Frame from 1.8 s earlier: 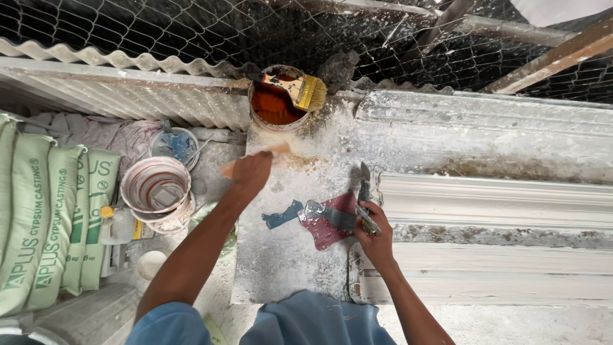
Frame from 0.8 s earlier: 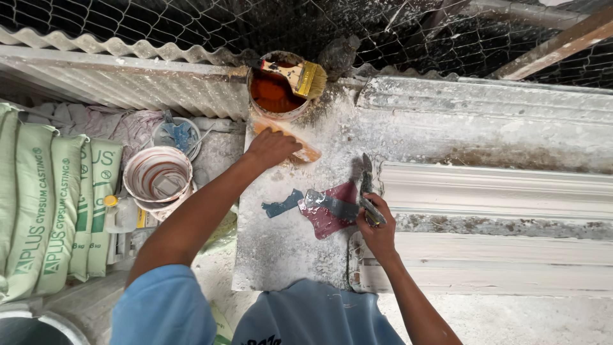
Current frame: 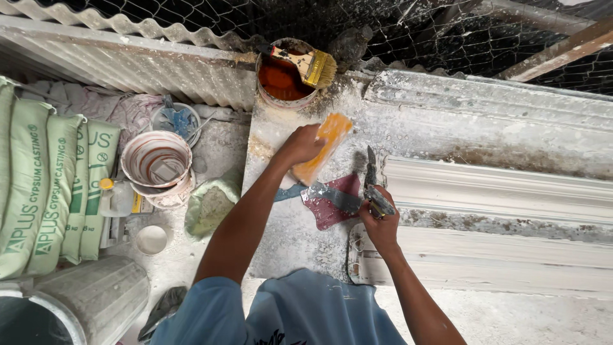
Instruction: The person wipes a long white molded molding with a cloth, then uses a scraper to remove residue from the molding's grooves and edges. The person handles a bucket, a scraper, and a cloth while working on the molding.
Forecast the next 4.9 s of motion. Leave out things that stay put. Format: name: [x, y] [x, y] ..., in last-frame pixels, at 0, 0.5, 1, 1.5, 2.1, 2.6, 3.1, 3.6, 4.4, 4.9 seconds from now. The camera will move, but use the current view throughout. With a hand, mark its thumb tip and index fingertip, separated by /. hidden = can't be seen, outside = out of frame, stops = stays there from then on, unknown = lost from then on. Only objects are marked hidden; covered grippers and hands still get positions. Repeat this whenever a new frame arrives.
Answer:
orange plastic scraper: [324, 147] [311, 147] [285, 151] [274, 163] [222, 196] [264, 152] [296, 138] [289, 130] stops
black putty knife: [371, 172] [378, 175] [373, 176] [364, 179] [357, 179] [370, 177] [367, 166] [328, 131] stops
purple-and-yellow-handled putty knife: [377, 200] [387, 201] [381, 201] [376, 198] [372, 194] [379, 195] [369, 192] [316, 154] [288, 171] [292, 198]
left hand: [328, 139]/[322, 128] [308, 137]/[302, 133] [278, 138]/[273, 136] [266, 148]/[261, 153] [212, 181]/[204, 183] [240, 153]/[242, 146] [281, 154]/[282, 166] [302, 177]/[300, 172] [288, 191]/[279, 186] [286, 214]/[275, 208]
right hand: [364, 203]/[372, 188] [371, 202]/[376, 189] [368, 204]/[374, 190] [362, 204]/[366, 189] [359, 199]/[363, 208] [367, 200]/[370, 187] [362, 198]/[365, 183] [319, 171]/[324, 157] [346, 211]/[358, 182] [339, 214]/[368, 185]

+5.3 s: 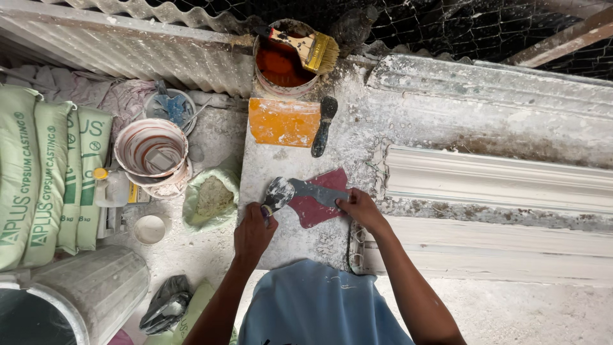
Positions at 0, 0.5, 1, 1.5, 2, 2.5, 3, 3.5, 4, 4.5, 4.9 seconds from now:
purple-and-yellow-handled putty knife: [274, 199] [231, 193] [284, 130] [284, 129] [253, 152] [221, 206] [234, 228] [253, 233] [241, 231] [254, 238] [303, 252]
maroon scraper plate with grey profile strip: [317, 196] [298, 145] [302, 125] [267, 118] stops
small blue profile scraper: [262, 190] [244, 189] [301, 132] [279, 119] stops
left hand: [271, 216]/[259, 209] [246, 206]/[231, 202] [285, 149]/[271, 137] [285, 149]/[268, 137] [260, 168]/[239, 155] [237, 222]/[228, 213] [232, 228]/[233, 223] [259, 234]/[265, 233] [262, 251]/[237, 237] [275, 258]/[256, 244] [306, 273]/[289, 252]
right hand: [338, 202]/[343, 203] [322, 150]/[321, 154] [319, 128]/[323, 122] [391, 188]/[395, 180] [402, 211]/[406, 202] [414, 221]/[410, 211] [414, 223]/[408, 214] [397, 224]/[391, 215] [374, 227]/[367, 217] [387, 225]/[383, 215] [381, 234]/[378, 229]

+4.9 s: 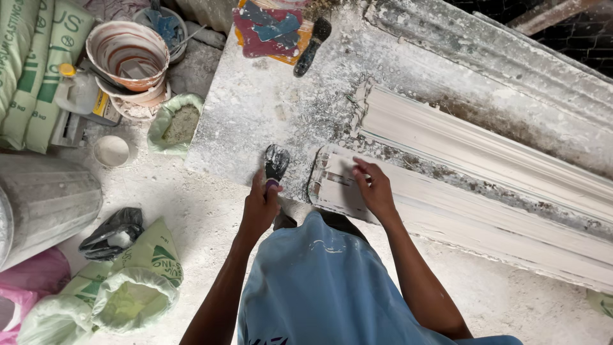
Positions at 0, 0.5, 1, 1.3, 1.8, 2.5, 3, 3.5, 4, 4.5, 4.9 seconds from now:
purple-and-yellow-handled putty knife: [275, 169] [283, 189] [305, 216] [303, 211] [302, 192] [305, 181] [306, 172] [309, 164] [312, 159] [311, 156] [317, 149]
left hand: [273, 187]/[261, 167] [288, 210]/[278, 180] [310, 242]/[308, 215] [304, 240]/[310, 213] [299, 221]/[310, 195] [301, 207]/[312, 184] [302, 198]/[312, 176] [308, 185]/[315, 167] [305, 184]/[316, 166] [302, 174]/[315, 164] [300, 164]/[313, 160]
right hand: [355, 172]/[353, 170] [350, 185]/[347, 171] [321, 189]/[316, 185] [331, 199]/[327, 195] [333, 198]/[328, 193] [332, 197]/[328, 193] [331, 196]/[327, 190] stops

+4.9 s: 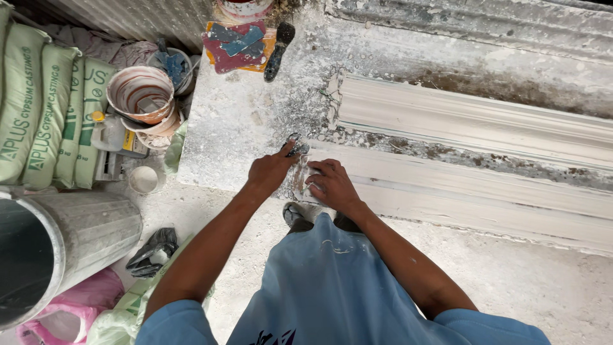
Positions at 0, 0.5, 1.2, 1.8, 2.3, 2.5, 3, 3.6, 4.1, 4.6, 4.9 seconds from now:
purple-and-yellow-handled putty knife: [295, 149] [291, 147] [197, 156] [166, 156] [200, 140] [190, 149] [189, 157] [251, 126] [317, 84] [328, 85] [331, 85]
left hand: [281, 166]/[295, 159] [280, 158]/[298, 154] [184, 146]/[188, 145] [187, 168]/[178, 162] [203, 151]/[194, 131] [185, 147]/[190, 148] [184, 145]/[184, 140] [261, 141]/[256, 140] [296, 88]/[303, 78] [310, 82]/[316, 79] [314, 79]/[320, 77]
right hand: [312, 190]/[309, 184] [318, 192]/[317, 179] [367, 198]/[369, 187] [419, 214]/[424, 205] [432, 231]/[409, 220] [432, 232]/[406, 219] [437, 245]/[416, 231] [451, 245]/[436, 231] [447, 249]/[435, 239] [444, 253]/[433, 242] [445, 255]/[432, 245]

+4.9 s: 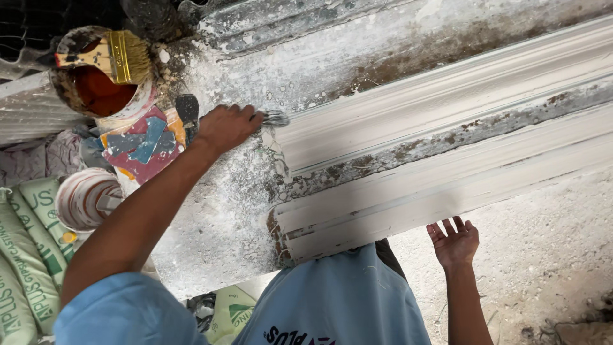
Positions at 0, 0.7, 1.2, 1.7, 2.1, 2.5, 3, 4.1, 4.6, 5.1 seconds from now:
purple-and-yellow-handled putty knife: [271, 119] [363, 92] [347, 95] [502, 22] [569, 0] outside outside outside outside outside
left hand: [250, 125]/[255, 117] [340, 94]/[341, 93] [327, 93]/[330, 90] [483, 21]/[482, 17] outside outside outside outside outside outside
right hand: [469, 223]/[452, 214] [463, 230]/[447, 220] [498, 230]/[484, 219] [610, 193]/[604, 187] outside outside outside outside outside outside

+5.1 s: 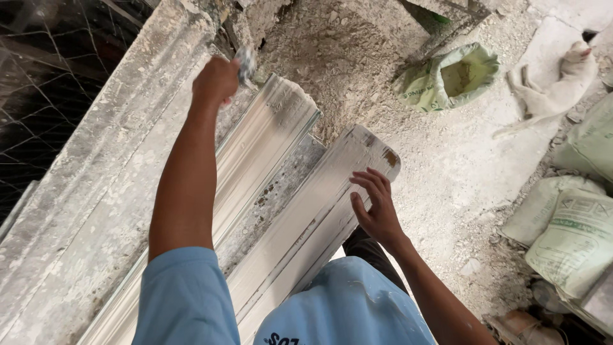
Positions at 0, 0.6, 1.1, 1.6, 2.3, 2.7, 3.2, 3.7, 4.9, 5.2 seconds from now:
purple-and-yellow-handled putty knife: [244, 66] [239, 54] [248, 77] [181, 106] [347, 202] [368, 180] [349, 173] [404, 192] [412, 208] [410, 206]
left hand: [239, 61]/[232, 81] [226, 83]/[225, 58] [239, 99]/[241, 94] [183, 115]/[177, 115] [339, 240]/[344, 219] [327, 251]/[319, 231] [314, 232]/[296, 228] [311, 227]/[298, 223] [410, 220]/[400, 200] [408, 217]/[398, 199]
right hand: [352, 195]/[351, 181] [351, 189]/[348, 176] [358, 193]/[355, 181] [382, 190]/[381, 176] [354, 223]/[351, 196] [386, 196]/[380, 186] [364, 178]/[361, 170] [425, 196]/[416, 194] [430, 215]/[421, 221] [425, 211]/[419, 217]

